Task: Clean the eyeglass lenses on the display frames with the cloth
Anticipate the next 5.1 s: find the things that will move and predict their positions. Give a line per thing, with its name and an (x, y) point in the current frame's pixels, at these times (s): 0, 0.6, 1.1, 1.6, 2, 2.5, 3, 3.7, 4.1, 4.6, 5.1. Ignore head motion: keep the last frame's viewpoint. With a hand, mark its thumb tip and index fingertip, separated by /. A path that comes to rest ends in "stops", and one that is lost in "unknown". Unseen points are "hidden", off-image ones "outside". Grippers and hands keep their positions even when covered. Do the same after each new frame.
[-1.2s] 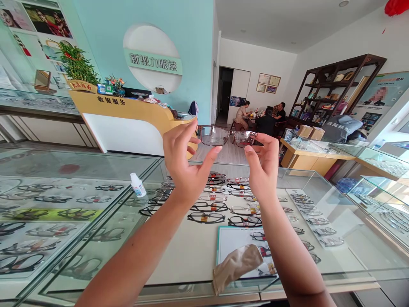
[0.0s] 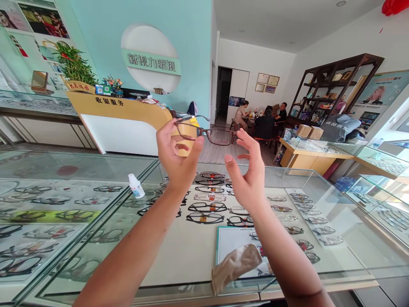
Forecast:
dark-rimmed eyeglasses with yellow tag: (206, 133) (212, 138) (216, 140) (216, 143) (225, 151) (225, 157) (229, 152) (225, 144) (231, 157) (245, 185) (252, 197)
left hand: (203, 140)/(179, 121) (210, 144)/(188, 122) (212, 145)/(197, 125) (215, 147)/(197, 126) (224, 156)/(210, 129) (226, 162)/(216, 134) (218, 150)/(207, 132) (225, 153)/(224, 155) (228, 157)/(226, 160) (239, 188)/(239, 189) (242, 196)/(241, 198)
right hand: (227, 158)/(235, 134) (243, 147)/(245, 140) (244, 147)/(243, 143) (244, 151)/(241, 143) (231, 156)/(228, 155) (230, 160)/(226, 162) (234, 156)/(231, 159) (226, 161)/(219, 151) (252, 165)/(254, 171) (270, 176)/(271, 181) (268, 174)/(267, 179)

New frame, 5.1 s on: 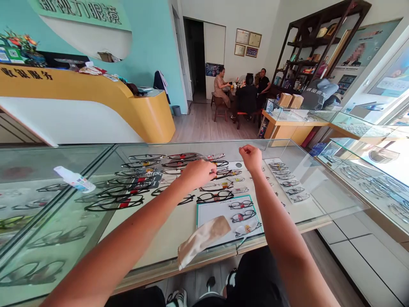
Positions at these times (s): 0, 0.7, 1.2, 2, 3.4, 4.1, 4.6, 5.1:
thin round metal eyeglasses with red tag: (212, 157) (212, 157) (212, 157) (213, 151) (190, 179) (189, 180) (181, 173) (183, 166)
left hand: (213, 174)/(213, 176) (215, 177)/(215, 179) (214, 169)/(214, 168) (208, 153)/(205, 153) (185, 186)/(186, 186) (185, 186)/(186, 187) (178, 177)/(177, 179) (176, 174)/(178, 175)
right hand: (240, 148)/(240, 154) (239, 152)/(239, 156) (239, 154)/(240, 156) (237, 154)/(240, 158) (195, 189)/(197, 191) (190, 187)/(198, 188) (190, 178)/(200, 182) (211, 159)/(212, 162)

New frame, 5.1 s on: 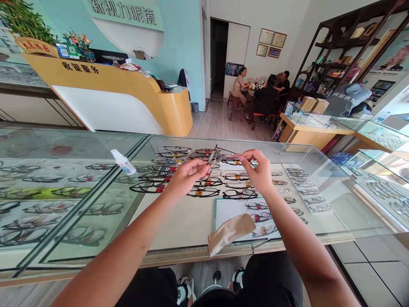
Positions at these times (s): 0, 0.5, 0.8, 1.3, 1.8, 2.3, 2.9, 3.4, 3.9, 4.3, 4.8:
thin round metal eyeglasses with red tag: (214, 160) (218, 168) (211, 162) (197, 154) (215, 164) (218, 164) (220, 167) (219, 172) (227, 168) (234, 160) (232, 162)
left hand: (210, 167)/(208, 168) (217, 175)/(213, 175) (211, 168)/(208, 168) (200, 159)/(196, 163) (217, 174)/(212, 174) (216, 173)/(216, 172) (212, 170)/(215, 170) (212, 178)/(208, 182) (198, 164)/(197, 166) (116, 147)/(116, 146) unknown
right hand: (242, 157)/(242, 159) (217, 180)/(216, 173) (219, 176)/(221, 170) (220, 176)/(224, 176) (208, 188)/(211, 171) (212, 186)/(212, 174) (214, 186)/(211, 174) (216, 194)/(209, 181) (219, 185)/(215, 175) (226, 173)/(224, 167) (226, 174)/(224, 167)

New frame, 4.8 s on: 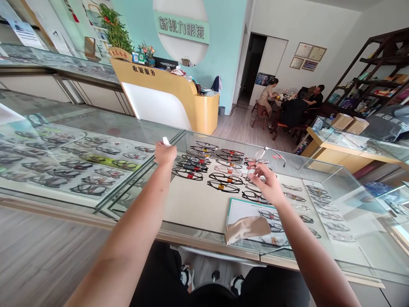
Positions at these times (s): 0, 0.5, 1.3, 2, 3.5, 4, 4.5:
thin round metal eyeglasses with red tag: (256, 165) (255, 164) (249, 167) (240, 180) (251, 165) (253, 165) (257, 163)
small white spray bottle: hidden hidden (219, 159) (231, 170) (194, 137) (172, 143) (175, 146)
right hand: (249, 174)/(248, 168) (248, 175)/(246, 168) (245, 176)/(240, 173) (239, 185)/(230, 184) (254, 171)/(244, 168) (257, 169)/(246, 167) (260, 168)/(248, 166)

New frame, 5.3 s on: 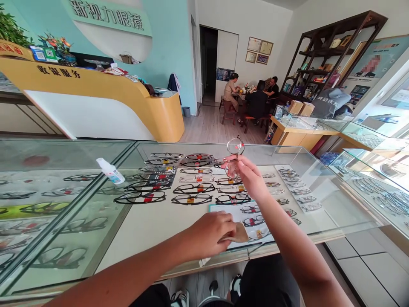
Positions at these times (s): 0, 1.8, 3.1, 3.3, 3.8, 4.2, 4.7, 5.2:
thin round metal eyeglasses with red tag: (234, 158) (222, 170) (214, 178) (213, 178) (211, 181) (211, 183) (209, 186) (208, 186)
beige cleaning cloth: (234, 233) (201, 190) (194, 187) (194, 186) (196, 182) (196, 187) (194, 193) (193, 188)
left hand: (228, 244)/(230, 240) (205, 174)/(208, 176) (200, 169)/(201, 174) (199, 169)/(201, 174) (197, 167)/(201, 175) (207, 179)/(210, 178) (211, 181)/(206, 188) (210, 181)/(212, 179)
right hand: (239, 161)/(227, 161) (227, 173)/(216, 174) (220, 184)/(211, 189) (219, 184)/(210, 190) (216, 187)/(207, 193) (215, 187)/(208, 195) (209, 190)/(206, 202) (209, 188)/(206, 201)

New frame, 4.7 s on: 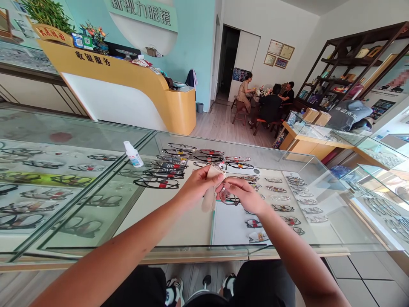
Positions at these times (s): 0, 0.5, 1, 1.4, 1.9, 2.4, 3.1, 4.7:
beige cleaning cloth: (212, 184) (211, 180) (208, 183) (212, 180) (214, 179) (210, 183) (209, 180) (176, 211)
left hand: (225, 175)/(219, 182) (225, 176)/(225, 174) (217, 166)/(217, 178) (225, 180)/(219, 177) (219, 173)/(218, 177) (222, 174)/(213, 181) (222, 173)/(216, 180) (213, 191)/(203, 190)
right hand: (224, 184)/(218, 196) (224, 182)/(218, 194) (223, 184)/(215, 194) (225, 182)/(218, 194) (226, 182)/(220, 193) (221, 189)/(214, 200) (220, 187)/(213, 199) (223, 199)/(218, 196)

